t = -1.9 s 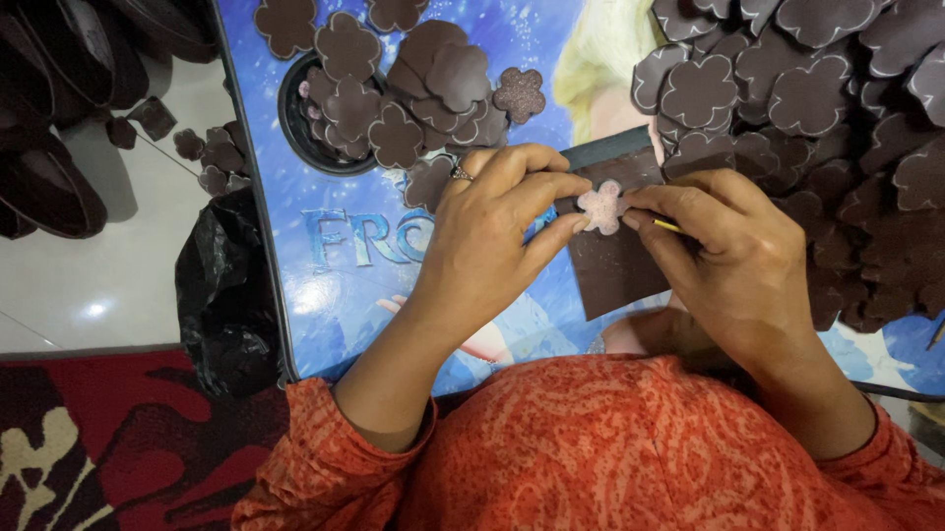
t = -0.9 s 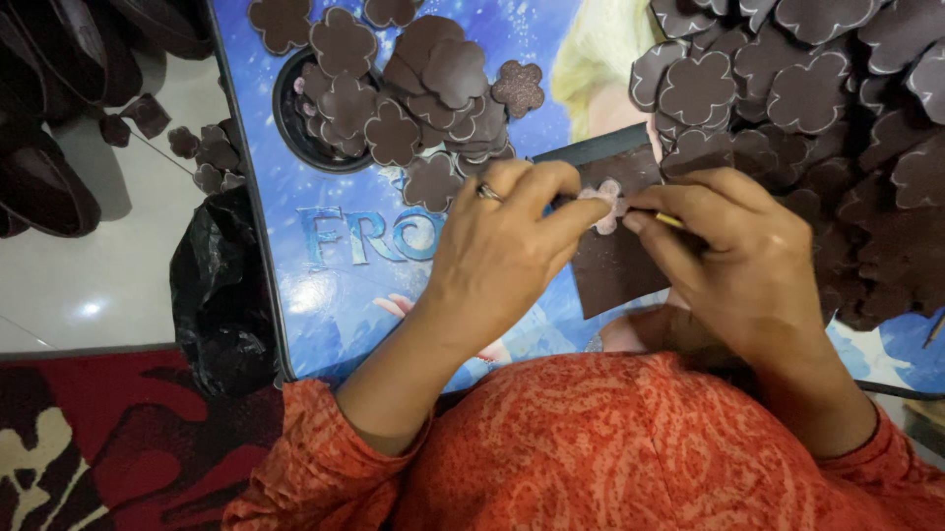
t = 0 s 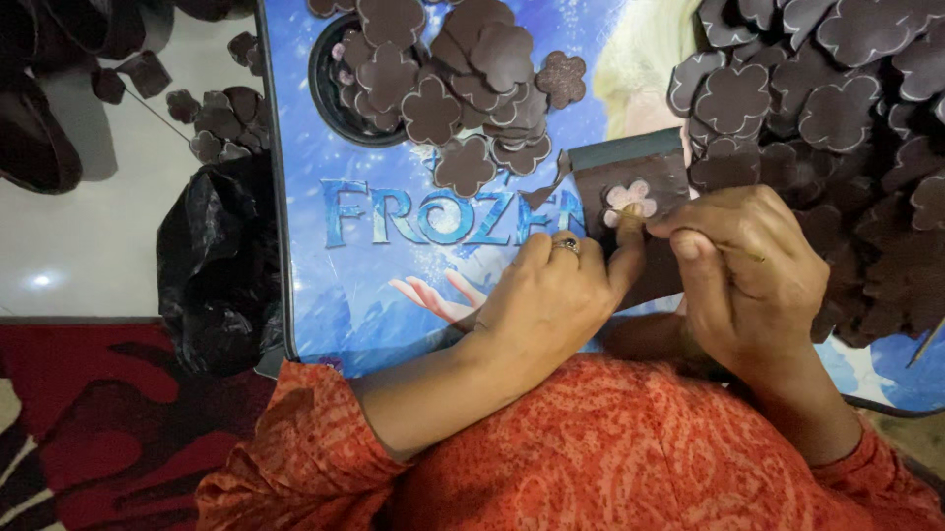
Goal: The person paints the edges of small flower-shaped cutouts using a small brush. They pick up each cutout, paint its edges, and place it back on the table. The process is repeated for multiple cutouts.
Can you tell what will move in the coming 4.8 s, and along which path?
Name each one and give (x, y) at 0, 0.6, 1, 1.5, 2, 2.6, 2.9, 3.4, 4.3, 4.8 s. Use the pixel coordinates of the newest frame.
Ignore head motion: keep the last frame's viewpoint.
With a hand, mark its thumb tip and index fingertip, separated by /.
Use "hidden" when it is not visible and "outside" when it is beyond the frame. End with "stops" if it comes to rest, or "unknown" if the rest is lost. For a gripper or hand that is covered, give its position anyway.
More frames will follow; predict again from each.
thin yellow brush: (709, 239) (694, 236) (681, 216) (696, 213) (707, 209) (709, 223) (711, 233) (722, 225) (730, 235) (716, 241)
left hand: (595, 275)/(629, 214) (596, 269)/(619, 224) (596, 268)/(612, 222) (598, 260)/(622, 207) (600, 256)/(625, 210) (603, 255)/(630, 206) (600, 255)/(628, 207) (600, 258)/(634, 202) (603, 250)/(635, 205) (606, 238)/(635, 205)
right hand: (679, 219)/(678, 222) (659, 212)/(662, 212) (669, 197)/(669, 201) (684, 194)/(684, 201) (698, 188)/(696, 193) (694, 206)/(701, 211) (695, 215)/(698, 219) (708, 202)/(707, 210) (712, 212)/(712, 220) (698, 220)/(702, 225)

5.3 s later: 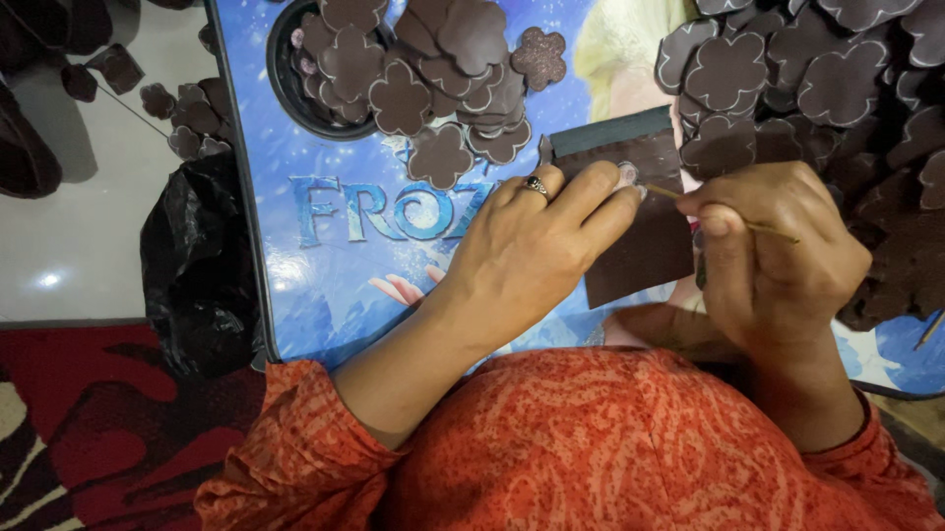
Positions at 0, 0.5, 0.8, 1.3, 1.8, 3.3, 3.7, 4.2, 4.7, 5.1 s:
pink flower template: (623, 178) (623, 180) (623, 186) (623, 189) (624, 189) (626, 192) (624, 192) (625, 197) (629, 210) (609, 172)
thin yellow brush: (723, 214) (730, 219) (706, 229) (699, 243) (675, 253) (701, 250) (684, 253) (673, 257) (724, 232) (764, 212)
brown flower cutout: (623, 181) (623, 183) (623, 189) (623, 192) (624, 192) (626, 194) (625, 194) (625, 198) (636, 207) (667, 193)
left hand: (591, 226)/(624, 190) (591, 222)/(624, 189) (600, 219)/(628, 193) (610, 222)/(626, 194) (588, 220)/(624, 195) (593, 270)/(623, 208) (593, 270)/(617, 217) (600, 272)/(619, 222) (631, 231)/(623, 176) (597, 177)/(586, 154)
right hand: (708, 189)/(705, 198) (717, 190)/(709, 206) (694, 208)/(691, 215) (676, 223)/(679, 229) (649, 234)/(657, 233) (678, 223)/(674, 226) (656, 226)/(657, 231) (658, 237)/(661, 242) (907, 208)/(836, 211) (712, 202)/(713, 184)

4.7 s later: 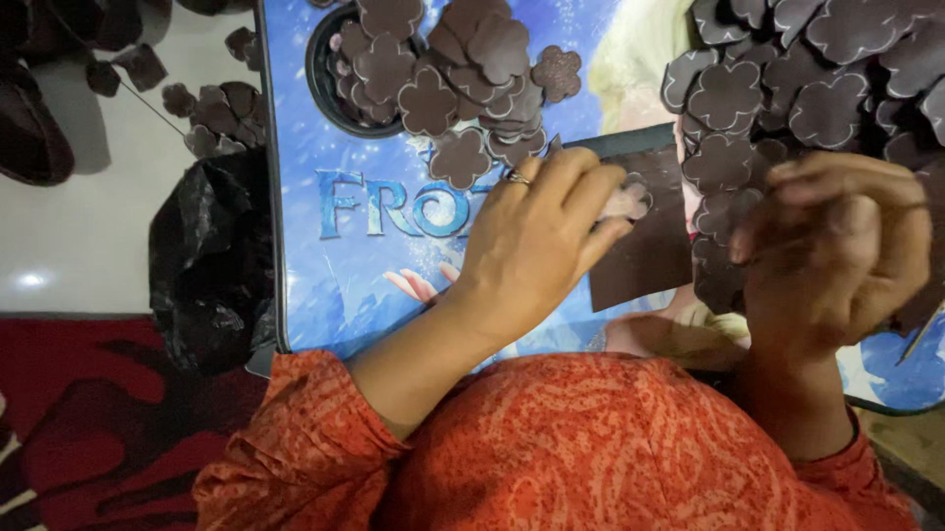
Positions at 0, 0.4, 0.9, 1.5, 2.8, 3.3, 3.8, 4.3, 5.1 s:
pink flower template: (625, 202) (607, 166) (604, 140) (704, 248) (699, 212) (637, 197) (628, 203) (631, 204) (614, 212)
thin yellow brush: (708, 224) (744, 208) (788, 188) hidden (784, 232) (719, 188) (697, 200) (720, 219) (666, 244)
brown flower cutout: (631, 199) (659, 187) (694, 193) hidden hidden hidden hidden hidden hidden
brown flower cutout: (499, 49) (499, 49) (499, 49) (499, 49) (633, 192) (625, 201) (619, 205) (622, 206) (609, 215)
left hand: (626, 222)/(620, 170) (597, 170)/(587, 151) (599, 140)/(593, 125) (676, 258)/(682, 239) (613, 231)/(615, 174) (615, 234)/(614, 185) (594, 219)/(604, 187) (613, 224)/(605, 197) (595, 232)/(590, 199)
right hand: (865, 201)/(806, 207) (698, 196)/(699, 180) (736, 193)/(722, 198) (733, 284)/(770, 237) (719, 226)/(728, 215) (661, 196)/(673, 180) (645, 200)/(661, 188) (669, 202)/(686, 195) (634, 235)/(646, 203)

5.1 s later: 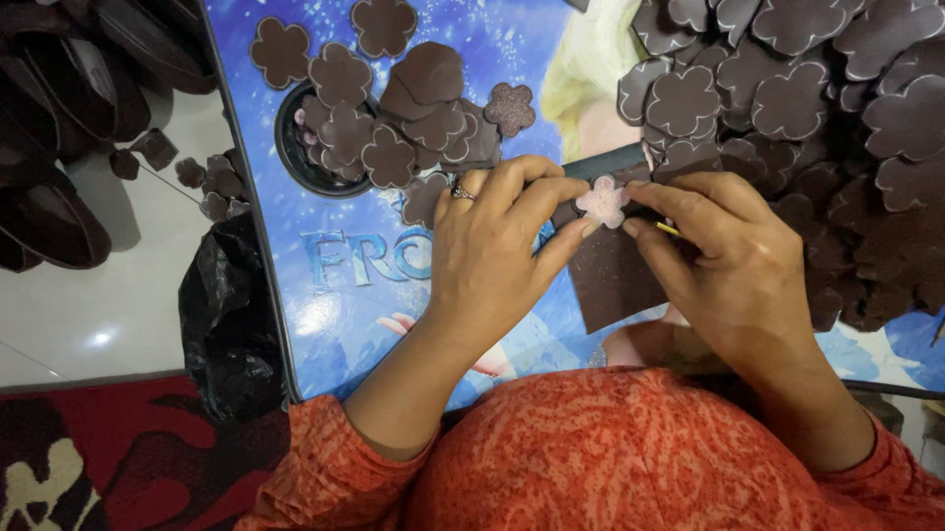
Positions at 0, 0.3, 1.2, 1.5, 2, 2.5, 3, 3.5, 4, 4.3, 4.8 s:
pink flower template: (604, 202) (600, 201) (593, 203) (592, 204) (594, 201) (591, 200) stops
thin yellow brush: (667, 229) (664, 230) (658, 229) (657, 229) (652, 232) (748, 238) (643, 237) (622, 244) (612, 240) (611, 244) (612, 250)
brown flower cutout: (604, 205) (600, 204) (592, 206) (592, 206) (593, 204) (590, 203) (587, 203) (583, 207) stops
left hand: (586, 227)/(576, 192) (584, 226)/(574, 192) (584, 230)/(566, 198) (583, 231)/(565, 199) (581, 229)/(595, 194) (563, 257)/(594, 202) (581, 264)/(585, 204) (565, 273)/(576, 224) stops
right hand: (632, 224)/(638, 187) (626, 225)/(636, 187) (623, 225)/(627, 185) (623, 225)/(627, 185) (619, 224)/(625, 188) (770, 211)/(709, 212) (623, 225)/(610, 228) (600, 231)/(596, 230) (597, 232)/(597, 229) (593, 234)/(590, 230) (594, 237)/(590, 239)

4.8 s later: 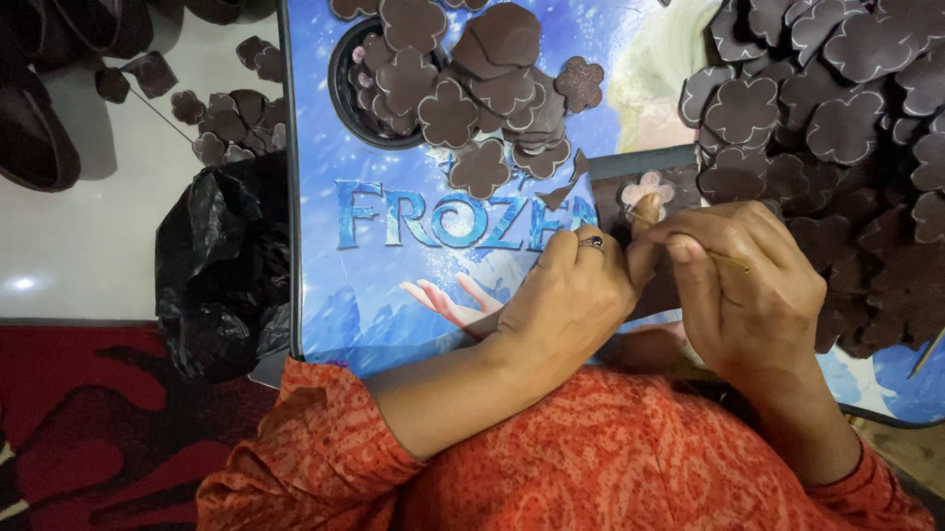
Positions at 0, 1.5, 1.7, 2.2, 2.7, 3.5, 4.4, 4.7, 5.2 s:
pink flower template: (647, 195) (648, 191) (647, 191) (654, 188) (654, 185) (659, 189) (667, 197) stops
thin yellow brush: (694, 245) (720, 206) (710, 207) (739, 200) (737, 211) (744, 229) (723, 248) (718, 250) (738, 247)
brown flower cutout: (645, 198) (650, 187) (649, 187) (664, 182) (669, 180) (685, 186) (704, 198) stops
left hand: (608, 268)/(638, 210) (628, 260)/(635, 199) (627, 259)/(632, 205) (643, 250)/(648, 186) (628, 248)/(647, 204) (657, 249)/(663, 187) (640, 212)/(669, 189) stops
right hand: (674, 228)/(670, 229) (719, 185)/(699, 193) (708, 189)/(693, 194) (735, 177)/(715, 187) (733, 191)/(718, 199) (734, 206)/(725, 219) (708, 226)/(699, 232) (703, 230)/(692, 234) (727, 228)/(717, 234)

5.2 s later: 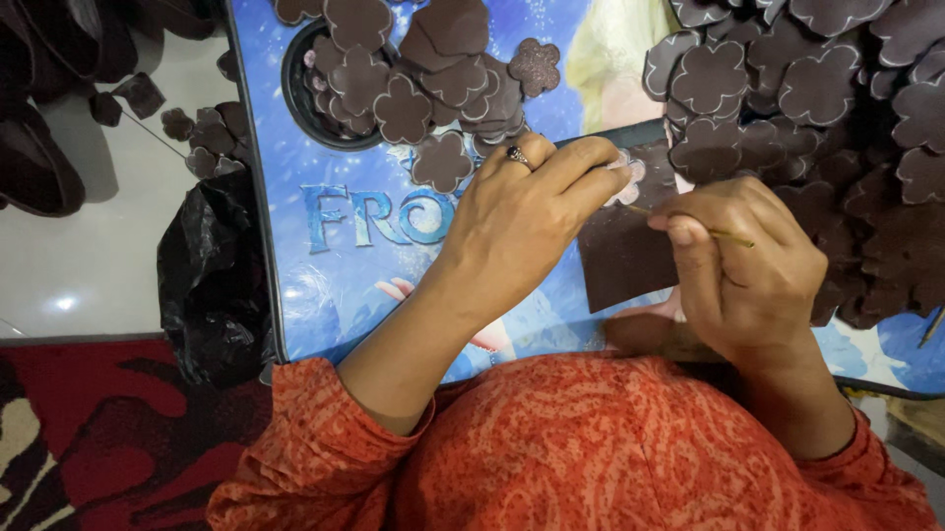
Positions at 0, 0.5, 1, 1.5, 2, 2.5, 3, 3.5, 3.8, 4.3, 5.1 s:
pink flower template: (623, 178) (624, 177) (623, 176) (623, 175) (590, 124) (605, 126) (689, 210) (659, 211) (657, 205) (664, 198) (716, 183)
thin yellow brush: (690, 226) (712, 216) (688, 221) (801, 221) (695, 158) (703, 172) (710, 186) (716, 198) (715, 194) (722, 186) (825, 168)
brown flower cutout: (623, 181) (626, 179) (626, 178) (654, 157) (654, 157) (715, 145) hidden hidden hidden hidden hidden
brown flower cutout: (453, 25) (453, 25) (453, 25) (453, 25) (453, 25) (453, 25) (453, 25) (466, 1) (467, 18) (502, 74) (643, 168)
left hand: (593, 195)/(622, 168) (595, 196)/(624, 169) (595, 196)/(622, 167) (619, 205)/(621, 139) (578, 130)/(573, 114) (594, 120)/(585, 101) (668, 217)/(669, 204) (494, 68)/outside (491, 74)/(444, 15) (505, 88)/(470, 48) (612, 168)/(618, 124)
right hand: (676, 207)/(669, 214) (699, 194)/(691, 209) (675, 199)/(668, 206) (838, 193)/(766, 216) (645, 181)/(680, 122) (690, 177)/(709, 143) (788, 226)/(833, 177) (694, 217)/(700, 187) (689, 208)/(694, 177) (689, 200)/(692, 172) (747, 182)/(767, 152)

